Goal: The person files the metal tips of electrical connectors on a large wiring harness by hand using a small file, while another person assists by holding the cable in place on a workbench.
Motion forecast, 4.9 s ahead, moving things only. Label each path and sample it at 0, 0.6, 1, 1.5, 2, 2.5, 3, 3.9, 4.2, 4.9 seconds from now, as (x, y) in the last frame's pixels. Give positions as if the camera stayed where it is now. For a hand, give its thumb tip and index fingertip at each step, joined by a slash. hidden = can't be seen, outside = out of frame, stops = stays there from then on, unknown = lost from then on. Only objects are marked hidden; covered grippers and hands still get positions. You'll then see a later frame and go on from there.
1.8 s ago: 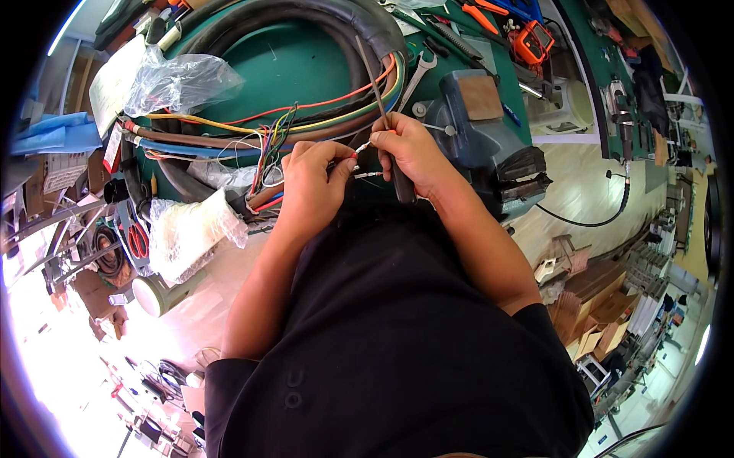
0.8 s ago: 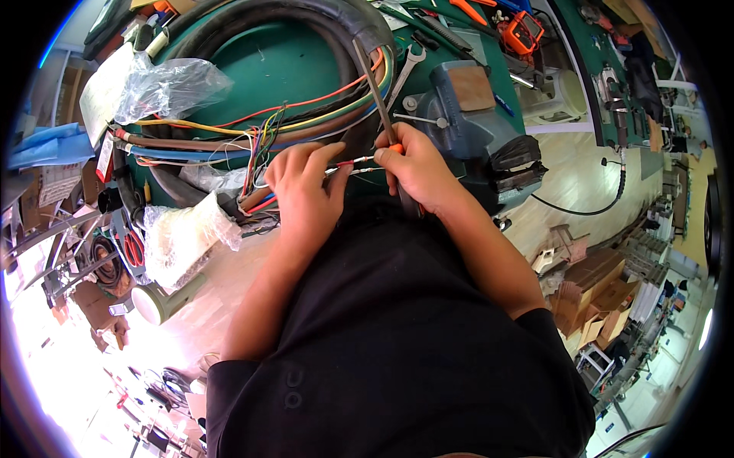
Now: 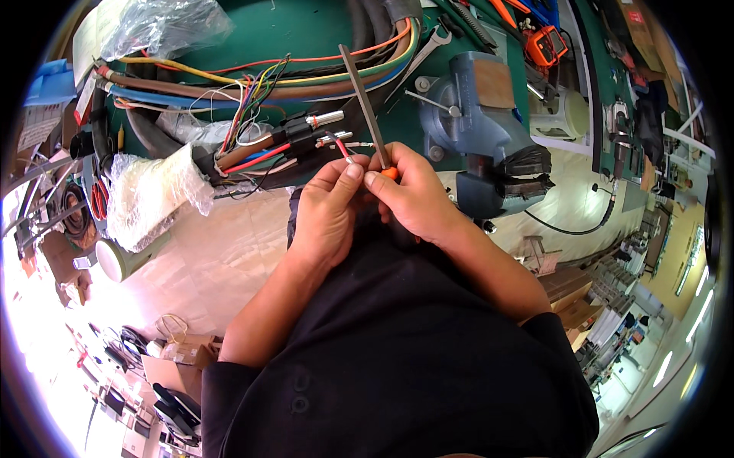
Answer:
flat metal file with orange and black handle: (378, 140) (360, 135) (359, 134) (405, 144) (323, 118) (274, 124) (296, 108) (261, 108) (250, 100) (253, 90)
thick wiring harness with bubble-wrapped plug and metal-tipped connector: (300, 135) (302, 135) (305, 135) (309, 136) (299, 138) (311, 133) (305, 132) (256, 131) (261, 123) (254, 128)
left hand: (354, 166)/(366, 154) (339, 172)/(334, 169) (341, 174)/(348, 178) (353, 175)/(364, 172) (353, 169)/(364, 163) (329, 177)/(335, 170) (167, 192)/(162, 179) (136, 154)/(140, 145) (135, 191)/(146, 187) (305, 150)/(317, 139)
right hand: (365, 175)/(368, 172) (341, 163)/(351, 160) (338, 149)/(340, 163) (399, 171)/(397, 172) (319, 157)/(330, 125) (294, 163)/(300, 121) (304, 158)/(315, 116) (261, 153)/(281, 117) (247, 149)/(271, 107) (248, 106)/(265, 113)

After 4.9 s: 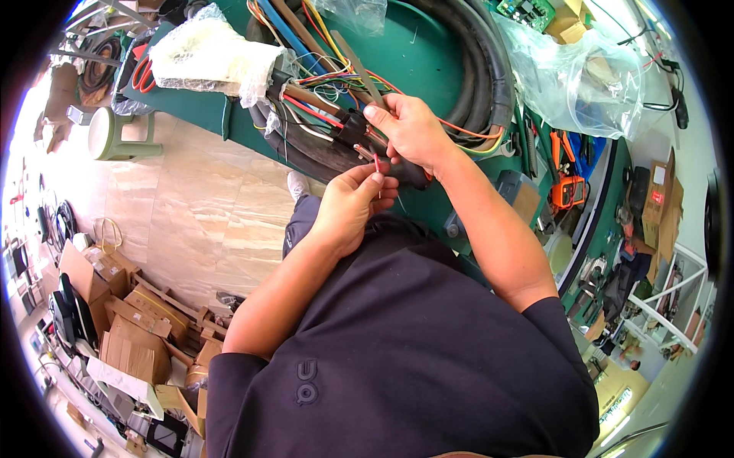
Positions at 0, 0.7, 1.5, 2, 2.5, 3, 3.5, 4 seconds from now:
flat metal file with orange and black handle: (376, 98) (412, 195) (413, 193) (405, 196) (425, 206) (396, 177) (387, 170) (394, 171)
left hand: (382, 171)/(390, 169) (377, 182)/(384, 177) (372, 185)/(387, 178) (376, 184)/(384, 181) (377, 185)/(387, 178) (375, 184)/(387, 178) stops
right hand: (366, 107)/(369, 121) (434, 221)/(418, 177) (436, 232)/(416, 193) (438, 234)/(404, 199) (460, 240)/(422, 211) (445, 206)/(397, 183) (441, 196)/(390, 172) (447, 197)/(397, 175)

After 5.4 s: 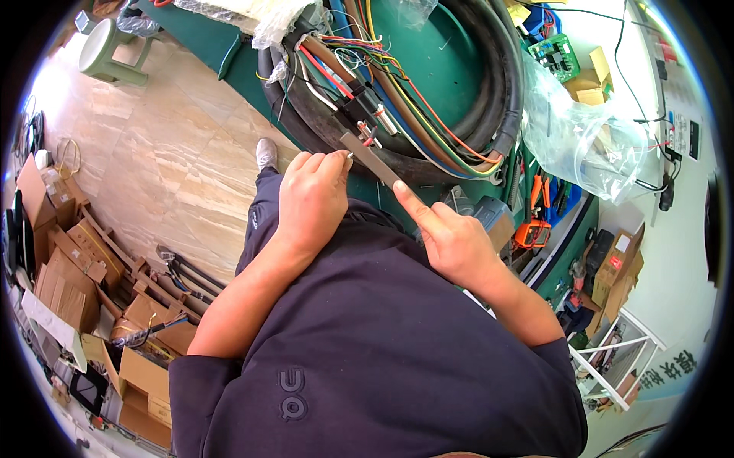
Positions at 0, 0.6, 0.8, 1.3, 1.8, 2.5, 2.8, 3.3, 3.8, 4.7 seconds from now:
flat metal file with orange and black handle: (395, 182) (396, 185) (362, 152) (364, 151) (373, 149) (368, 150) (393, 183) (371, 163) (363, 153) (363, 138)
right hand: (425, 228)/(394, 184) (424, 231)/(395, 188) (401, 204)/(371, 157) (400, 201)/(369, 154) (407, 199)/(379, 154) (400, 203)/(373, 154) (423, 229)/(395, 187) (406, 209)/(378, 168) (401, 203)/(373, 158) (393, 186)/(367, 140)

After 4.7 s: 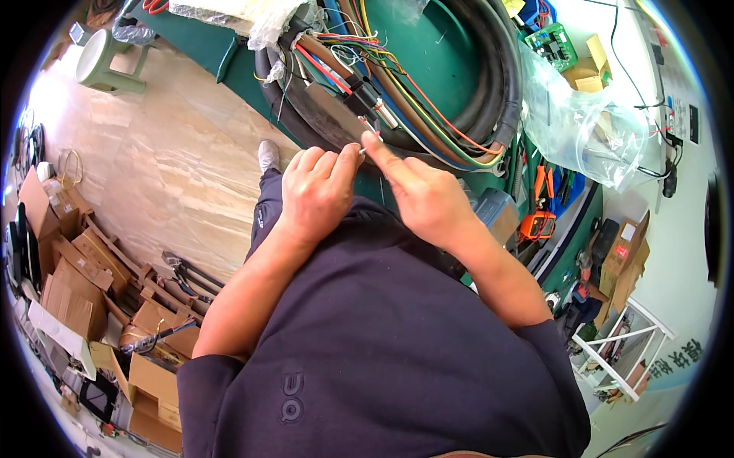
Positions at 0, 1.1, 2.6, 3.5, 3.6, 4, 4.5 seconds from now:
flat metal file with orange and black handle: (362, 134) (367, 159) (365, 146) (371, 156) (369, 142) (370, 153) (367, 141)
right hand: (394, 181)/(367, 136) (401, 204)/(370, 161) (398, 191)/(368, 146) (404, 200)/(375, 157) (401, 190)/(372, 142) (403, 201)/(376, 155) (404, 190)/(374, 146)

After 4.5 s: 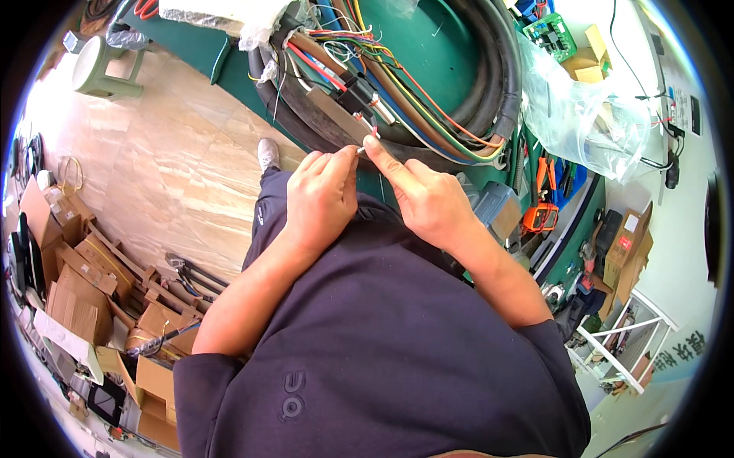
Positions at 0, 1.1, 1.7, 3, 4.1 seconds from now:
flat metal file with orange and black handle: (365, 139) (403, 176) (385, 160) (406, 182) (380, 146)
right hand: (404, 187)/(373, 143) (430, 221)/(404, 179) (414, 201)/(387, 158) (430, 229)/(408, 184) (408, 193)/(385, 148)

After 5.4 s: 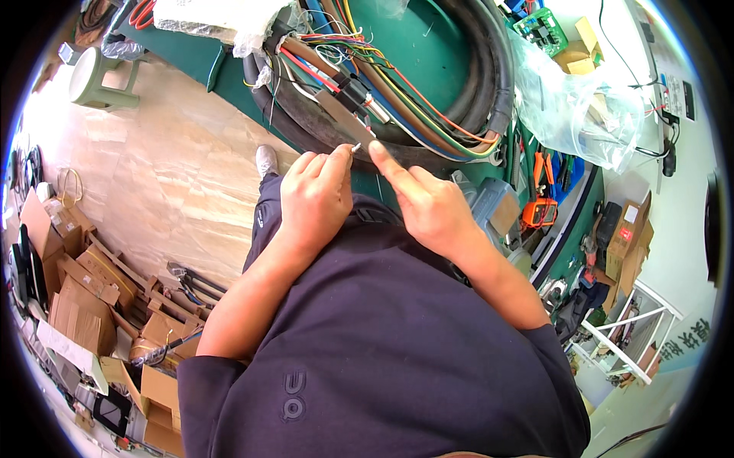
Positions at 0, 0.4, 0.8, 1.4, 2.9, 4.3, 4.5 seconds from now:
flat metal file with orange and black handle: (370, 142) (373, 149) (387, 165) (374, 126) (390, 163) (402, 175) (399, 179)
left hand: (346, 162)/(348, 147) (347, 161)/(351, 147) (347, 163)/(350, 148) (349, 156)/(351, 144) (353, 159)/(366, 157) stops
right hand: (404, 188)/(379, 145) (401, 194)/(378, 150) (417, 212)/(389, 169) (396, 173)/(379, 124) (410, 211)/(397, 162) (417, 219)/(405, 173) (421, 225)/(402, 179)

